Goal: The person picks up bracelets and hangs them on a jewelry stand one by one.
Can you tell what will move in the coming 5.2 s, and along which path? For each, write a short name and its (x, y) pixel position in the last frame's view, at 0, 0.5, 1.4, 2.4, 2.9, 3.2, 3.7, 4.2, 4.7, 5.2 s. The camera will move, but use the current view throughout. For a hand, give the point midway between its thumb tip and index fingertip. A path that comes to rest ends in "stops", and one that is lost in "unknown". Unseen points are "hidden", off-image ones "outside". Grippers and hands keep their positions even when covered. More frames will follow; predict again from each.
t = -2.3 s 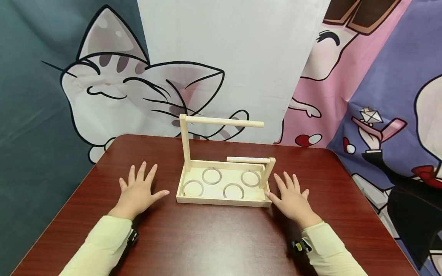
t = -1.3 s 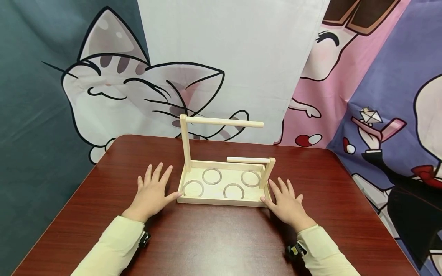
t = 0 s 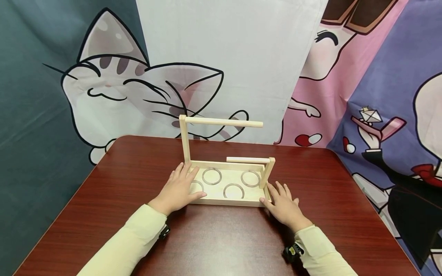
left hand: (201, 181) (211, 180) (225, 179) (232, 184) (233, 188) (233, 189) stops

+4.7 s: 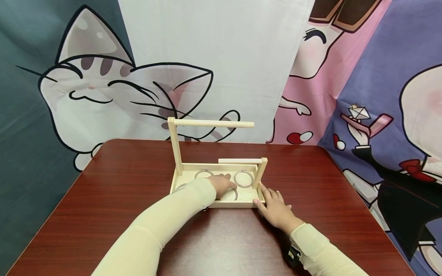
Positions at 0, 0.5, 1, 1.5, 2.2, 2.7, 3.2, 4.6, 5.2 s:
pale translucent bangle: (227, 194) (226, 194) (225, 192) (220, 186) (213, 179) (208, 172) (207, 167) (226, 163) (233, 164)
left hand: (227, 194) (225, 194) (224, 195) (218, 187) (212, 180) (208, 175) (207, 169) (226, 164) (234, 166)

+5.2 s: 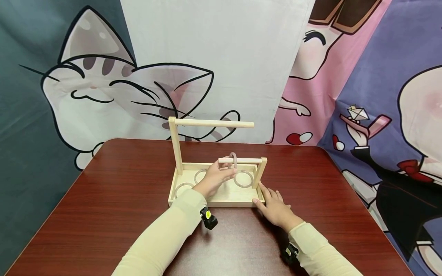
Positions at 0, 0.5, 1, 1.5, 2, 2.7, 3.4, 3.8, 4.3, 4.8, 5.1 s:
pale translucent bangle: (233, 163) (239, 164) (246, 165) (252, 165) (254, 165) stops
left hand: (233, 166) (240, 166) (246, 166) (252, 168) (253, 168) (256, 168) (258, 171) (256, 172) (248, 173) (250, 175) (250, 178)

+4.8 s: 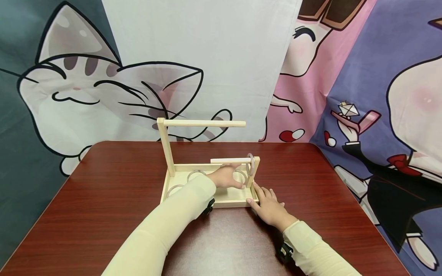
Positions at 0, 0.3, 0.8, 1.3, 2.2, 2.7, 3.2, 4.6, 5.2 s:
pale translucent bangle: (238, 179) (238, 179) (238, 179) (238, 179) (237, 182) (236, 183) (237, 183) (226, 179) (218, 176)
left hand: (244, 175) (243, 177) (245, 179) (245, 181) (239, 185) (238, 187) (238, 187) (226, 184) (220, 177)

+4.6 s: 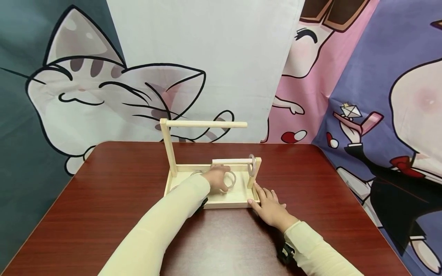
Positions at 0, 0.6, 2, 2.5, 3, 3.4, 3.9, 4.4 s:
pale translucent bangle: (227, 179) (220, 176) (208, 170) (201, 168) (204, 165) (210, 164) (217, 165) (224, 166)
left hand: (228, 184) (222, 178) (210, 173) (205, 170) (206, 164) (211, 162) (218, 163) (225, 164)

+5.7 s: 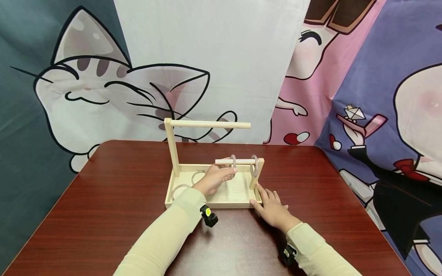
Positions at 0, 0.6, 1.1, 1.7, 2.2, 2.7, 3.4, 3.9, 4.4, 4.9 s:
left hand: (235, 165) (234, 164) (235, 165) (225, 167) (211, 176) (196, 182) (178, 187) (173, 189) stops
right hand: (254, 193) (254, 193) (258, 192) (266, 186) (260, 189) (250, 192) (235, 196) (224, 198) (213, 198) (206, 201)

